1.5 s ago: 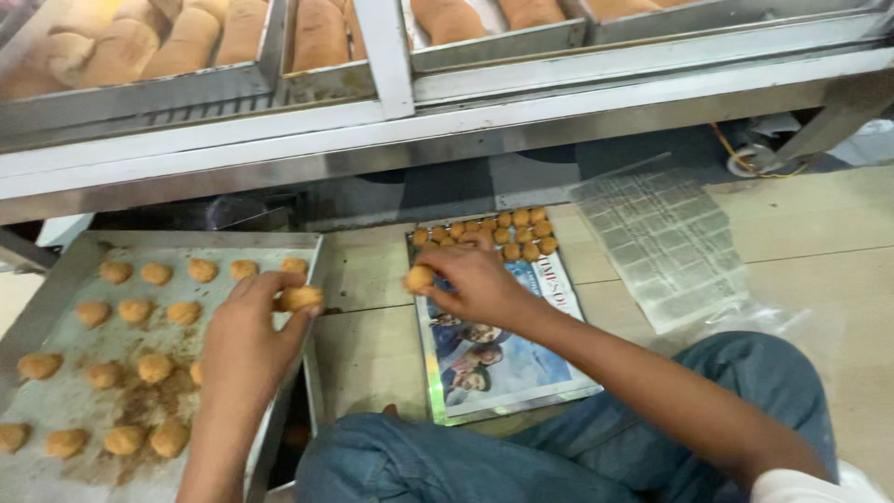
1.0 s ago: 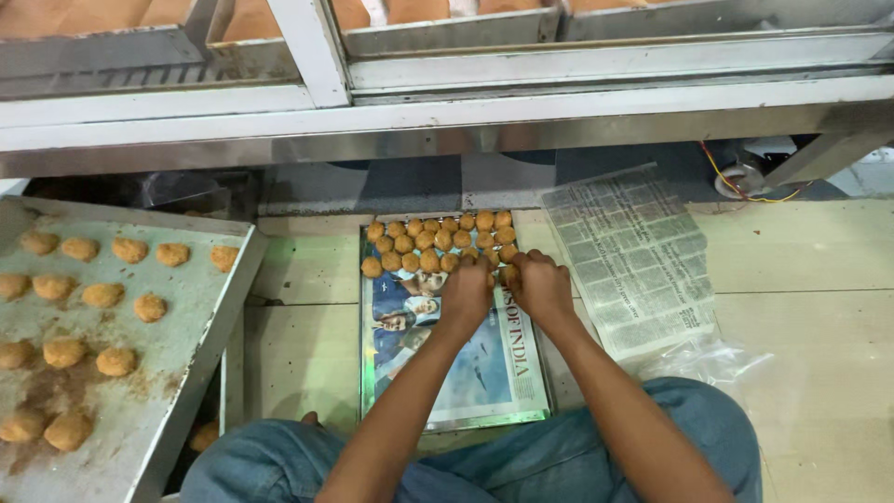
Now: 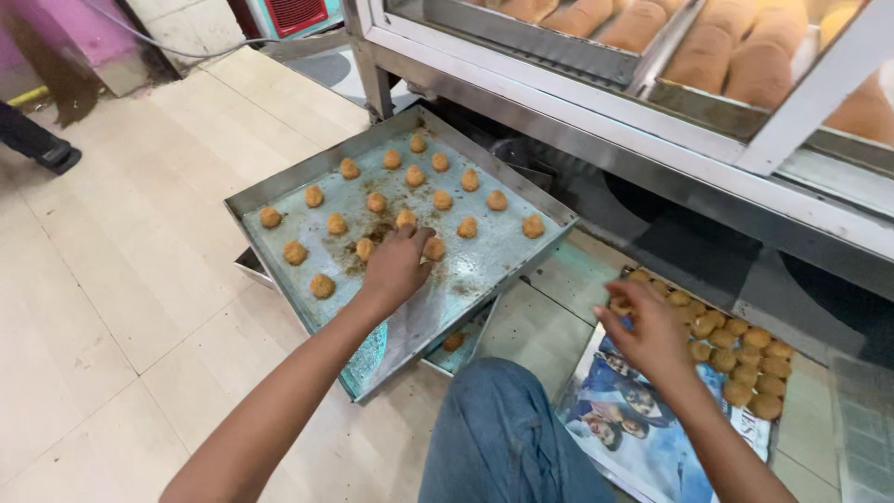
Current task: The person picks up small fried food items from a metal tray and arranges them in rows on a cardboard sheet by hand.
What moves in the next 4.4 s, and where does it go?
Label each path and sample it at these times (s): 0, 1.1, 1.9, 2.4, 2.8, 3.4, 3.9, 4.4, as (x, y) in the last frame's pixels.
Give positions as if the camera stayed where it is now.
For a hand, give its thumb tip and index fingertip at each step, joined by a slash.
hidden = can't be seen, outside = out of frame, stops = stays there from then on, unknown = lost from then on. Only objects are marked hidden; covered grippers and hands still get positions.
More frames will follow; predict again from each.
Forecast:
round golden fried ball: (434, 249) (703, 373) hidden hidden hidden hidden hidden hidden
round golden fried ball: (467, 226) (733, 402) (726, 387) hidden hidden hidden hidden hidden
round golden fried ball: (419, 270) (419, 270) (419, 270) (393, 273) (373, 275) (682, 369) hidden hidden
round golden fried ball: (532, 225) (532, 225) (532, 225) (532, 225) (517, 238) (702, 388) (688, 369) hidden
left hand: (429, 264)/(435, 228) (696, 373)/(720, 356) (710, 378)/(723, 363) (410, 305)/(412, 276) (368, 285)/(373, 266) (665, 360)/(679, 352) (645, 368)/(671, 350) (642, 376)/(666, 350)
right hand: (597, 311)/(610, 289) (742, 411)/(752, 389) (732, 402)/(750, 375) (585, 284)/(592, 265) (513, 237)/(520, 226) (705, 400)/(715, 372) (707, 383)/(708, 365) (707, 365)/(721, 350)

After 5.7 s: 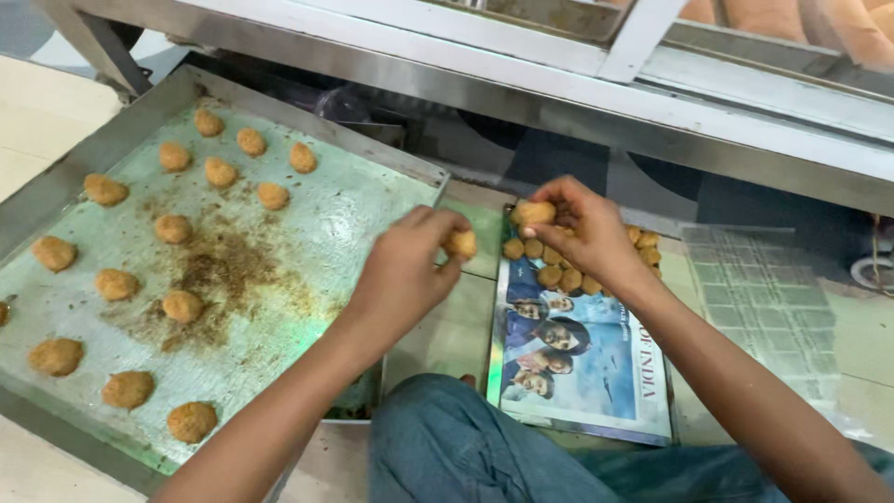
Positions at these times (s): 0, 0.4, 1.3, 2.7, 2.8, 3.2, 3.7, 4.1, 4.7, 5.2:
round golden fried ball: (461, 243) (554, 274) (552, 257) hidden hidden hidden hidden hidden hidden hidden
round golden fried ball: (535, 212) (638, 255) hidden hidden hidden hidden hidden hidden hidden hidden
round golden fried ball: (182, 305) (182, 305) (182, 305) hidden hidden (439, 256) (690, 233) (689, 239) (703, 231) hidden
round golden fried ball: (272, 196) (272, 196) (272, 196) (324, 237) (329, 222) (569, 257) (684, 244) (679, 243) (692, 237) hidden
left hand: (459, 261)/(460, 229) (561, 282)/(569, 270) (558, 269)/(561, 256) (241, 293)/(239, 283) (277, 283)/(270, 264) (458, 273)/(452, 237) (688, 245)/(698, 215) (678, 251)/(700, 222) (690, 245)/(714, 210) (382, 262)/(376, 220)
right hand: (529, 234)/(536, 206) (633, 271)/(649, 250) (582, 267)/(578, 254) (326, 234)/(309, 227) (336, 222)/(323, 215) (591, 274)/(595, 243) (710, 257)/(712, 233) (708, 256)/(709, 228) (713, 256)/(729, 216) (636, 262)/(648, 214)

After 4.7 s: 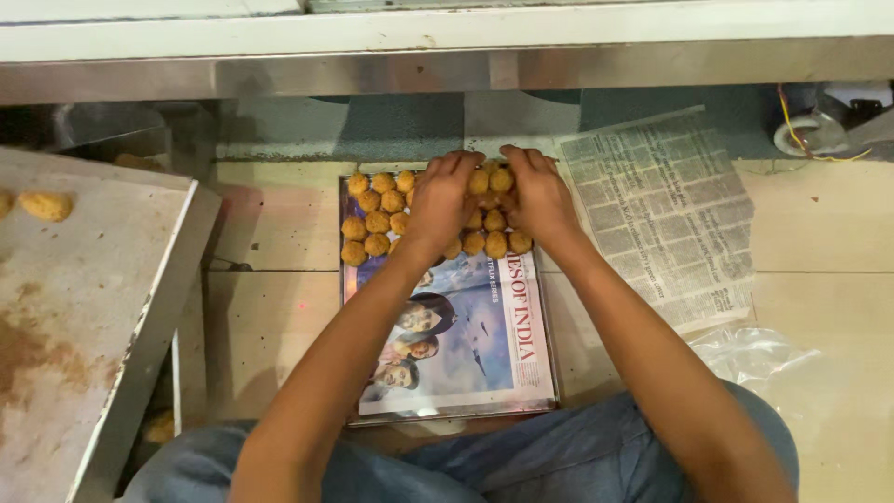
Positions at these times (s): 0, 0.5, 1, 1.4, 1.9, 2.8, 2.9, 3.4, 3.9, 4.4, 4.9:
round golden fried ball: outside outside outside outside (235, 193) (429, 191) (426, 191) hidden hidden hidden hidden
round golden fried ball: (46, 205) (46, 205) (19, 238) (33, 258) (453, 185) (447, 187) (444, 188) hidden hidden hidden hidden
round golden fried ball: outside outside outside outside outside outside outside outside outside (23, 302) hidden
round golden fried ball: outside outside outside outside outside outside outside outside outside (65, 247) (423, 186)
left hand: (473, 199)/(480, 155) (39, 368)/outside outside outside (245, 224)/(219, 191) (429, 208)/(424, 174) (426, 211)/(419, 171) (84, 249)/(38, 214) outside (36, 314)/(7, 286) (347, 241)/(334, 210)
right hand: (508, 201)/(507, 154) (381, 254)/(374, 197) outside (11, 275)/outside (439, 198)/(434, 171) (451, 200)/(438, 166) (448, 201)/(434, 157) (167, 260)/(117, 222) outside (56, 265)/outside (423, 201)/(424, 182)

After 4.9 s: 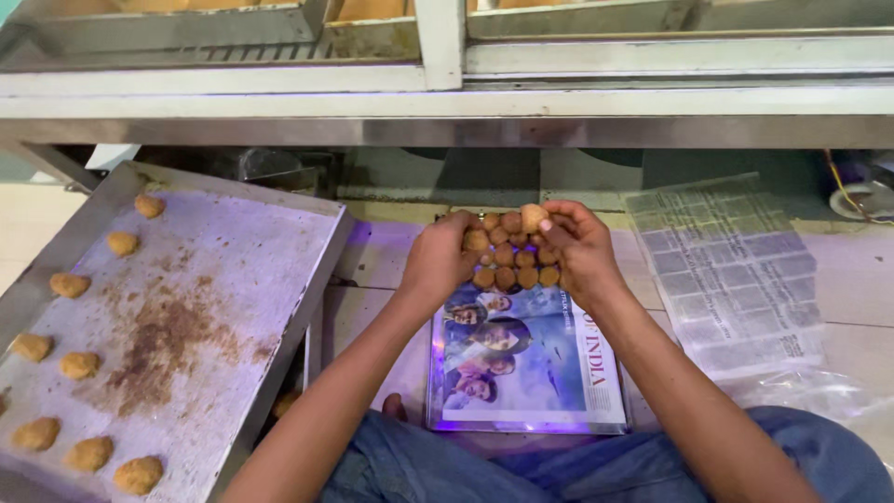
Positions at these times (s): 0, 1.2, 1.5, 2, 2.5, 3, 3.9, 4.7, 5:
round golden fried ball: (534, 218) (499, 227) (497, 228) (497, 225) hidden hidden hidden hidden hidden
round golden fried ball: (123, 243) (123, 243) (123, 243) (123, 243) (123, 243) (216, 241) (427, 237) (606, 266) (606, 265)
round golden fried ball: (148, 205) (148, 205) (148, 205) (148, 205) (148, 205) (137, 226) (624, 242) (619, 265) (617, 267)
left hand: (478, 254)/(471, 227) (484, 233)/(479, 221) (474, 230)/(479, 223) (479, 228)/(477, 211) (219, 264)/(187, 242) (99, 261)/(74, 229) (439, 252)/(424, 224) (605, 276)/(614, 246) (607, 275)/(612, 246)
right hand: (543, 226)/(543, 211) (504, 228)/(496, 212) (502, 231)/(495, 216) (506, 233)/(498, 198) (294, 243)/(271, 213) (125, 229)/(81, 211) (622, 256)/(616, 224) (635, 273)/(631, 248) (630, 274)/(630, 250)

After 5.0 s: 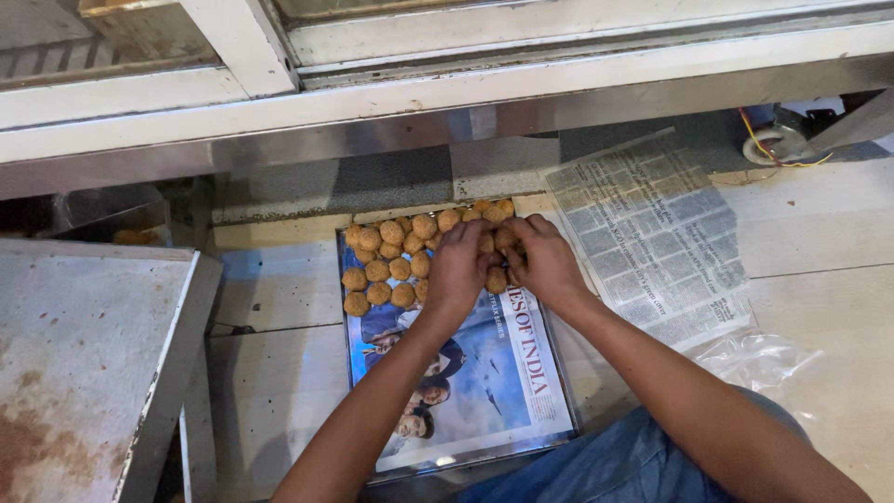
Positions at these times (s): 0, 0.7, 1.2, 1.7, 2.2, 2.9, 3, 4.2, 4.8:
round golden fried ball: outside outside outside outside outside outside outside (458, 240) (460, 238)
round golden fried ball: outside outside outside outside outside (72, 383) (309, 292) (476, 231) (477, 230)
left hand: (485, 255)/(486, 223) (489, 254)/(483, 227) (412, 278)/(407, 236) outside outside outside outside (449, 248)/(452, 227) (455, 248)/(454, 221)
right hand: (509, 249)/(507, 224) (509, 247)/(512, 223) (516, 248)/(516, 209) (67, 431)/(39, 399) outside (7, 458)/outside (266, 350)/(260, 290) (480, 243)/(472, 220) (481, 242)/(473, 218)

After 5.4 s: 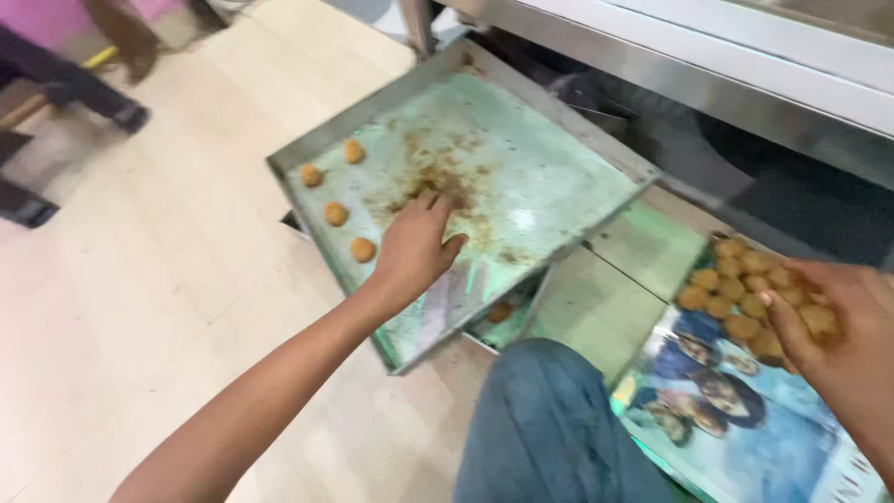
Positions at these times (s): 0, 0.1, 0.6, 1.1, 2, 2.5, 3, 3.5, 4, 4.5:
round golden fried ball: (363, 249) (363, 249) (363, 249) (384, 236) hidden hidden hidden hidden hidden hidden
round golden fried ball: (363, 289) (363, 289) (376, 305) (659, 292) (757, 306) (804, 313) hidden hidden hidden hidden
round golden fried ball: (335, 212) (335, 212) (335, 212) (335, 212) (335, 212) (335, 212) (335, 212) (326, 214) (299, 171) (311, 170)
round golden fried ball: (353, 151) (353, 151) (353, 151) (353, 151) (353, 151) (353, 151) (353, 151) (353, 151) (349, 161) (508, 233)
left hand: (460, 241)/(458, 205) (385, 228)/(378, 197) (347, 246)/(338, 226) (388, 240)/(392, 223) (774, 309)/(787, 295) (763, 297)/(789, 276) (510, 217)/(514, 183) (320, 219)/(321, 197) (298, 175)/(296, 154) (307, 175)/(307, 161)
right hand: (757, 296)/(784, 277) (639, 256)/(654, 228) (369, 310)/(357, 294) (645, 309)/(665, 270) (811, 334)/(824, 304) (820, 328)/(842, 292) (800, 314)/(834, 279) (415, 232)/(408, 208) (328, 154)/(309, 132) (460, 223)/(448, 202)

